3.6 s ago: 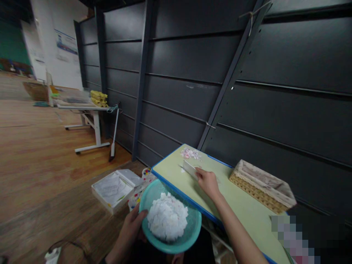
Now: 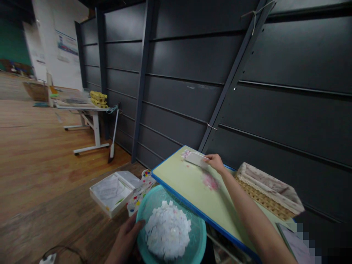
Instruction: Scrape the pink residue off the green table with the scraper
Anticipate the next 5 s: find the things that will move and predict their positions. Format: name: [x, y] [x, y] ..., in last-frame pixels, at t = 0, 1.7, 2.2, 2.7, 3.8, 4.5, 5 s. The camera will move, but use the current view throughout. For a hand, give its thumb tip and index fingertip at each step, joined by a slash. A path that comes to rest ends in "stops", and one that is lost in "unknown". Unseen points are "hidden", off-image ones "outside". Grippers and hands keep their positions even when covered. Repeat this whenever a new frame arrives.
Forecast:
white flat scraper: [196, 159] [203, 160] [206, 163] [205, 167] [191, 178] [191, 185] [198, 159]
right hand: [202, 160]/[201, 160] [211, 159]/[207, 155] [214, 161]/[208, 157] [213, 164]/[208, 160] [201, 177]/[195, 174] [202, 185]/[196, 179] [205, 159]/[203, 155]

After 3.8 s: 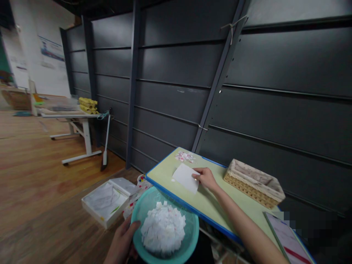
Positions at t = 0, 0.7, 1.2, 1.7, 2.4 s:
white flat scraper: [186, 177] [185, 183] [192, 159] [189, 158] [184, 172]
right hand: [195, 176]/[190, 173] [195, 183]/[190, 178] [199, 159]/[197, 155] [197, 156]/[193, 152] [191, 171]/[185, 167]

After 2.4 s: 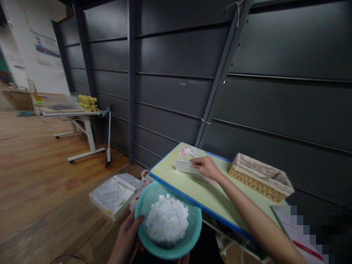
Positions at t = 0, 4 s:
white flat scraper: [186, 167] [198, 156]
teal bowl of white paper scraps: [168, 219] [174, 224]
right hand: [194, 166]/[188, 163] [205, 155]/[200, 151]

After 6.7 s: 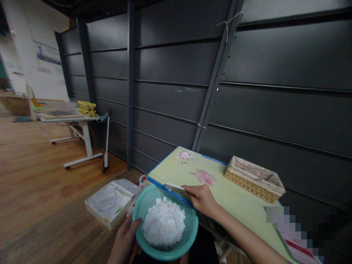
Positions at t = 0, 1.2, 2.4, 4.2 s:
white flat scraper: [176, 189] [190, 165] [182, 183] [202, 170]
teal bowl of white paper scraps: [165, 221] [166, 223] [166, 223] [170, 229]
right hand: [188, 193]/[179, 191] [198, 163]/[192, 159] [194, 186]/[186, 184] [207, 170]/[204, 170]

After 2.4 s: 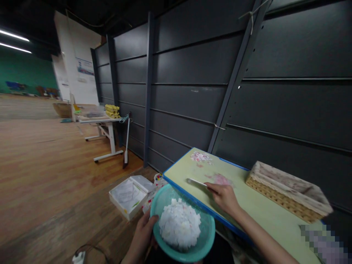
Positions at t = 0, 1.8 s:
white flat scraper: [198, 185] [220, 174]
teal bowl of white paper scraps: [182, 223] [185, 229]
right hand: [211, 189]/[203, 187] [225, 174]/[222, 173]

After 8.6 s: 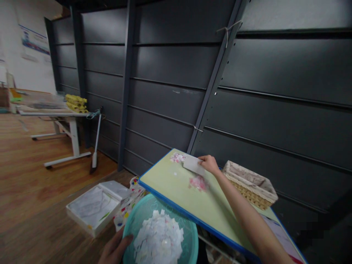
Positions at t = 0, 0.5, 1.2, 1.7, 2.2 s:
white flat scraper: [193, 164] [194, 165] [192, 166] [191, 167] [186, 170]

